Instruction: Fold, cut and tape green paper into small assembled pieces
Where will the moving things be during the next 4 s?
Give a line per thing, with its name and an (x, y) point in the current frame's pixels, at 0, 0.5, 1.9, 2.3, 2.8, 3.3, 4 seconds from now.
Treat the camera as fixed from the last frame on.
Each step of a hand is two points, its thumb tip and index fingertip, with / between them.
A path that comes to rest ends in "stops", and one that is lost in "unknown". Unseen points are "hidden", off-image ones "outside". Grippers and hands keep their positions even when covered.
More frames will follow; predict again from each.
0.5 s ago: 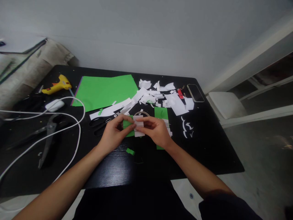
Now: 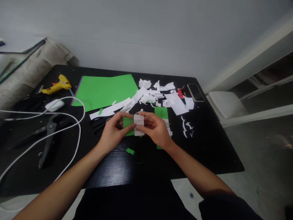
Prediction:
right hand: (135, 129)/(138, 114) (137, 126)/(142, 118) (136, 127)/(139, 122) (143, 120)/(139, 122) (138, 125)/(137, 117) stops

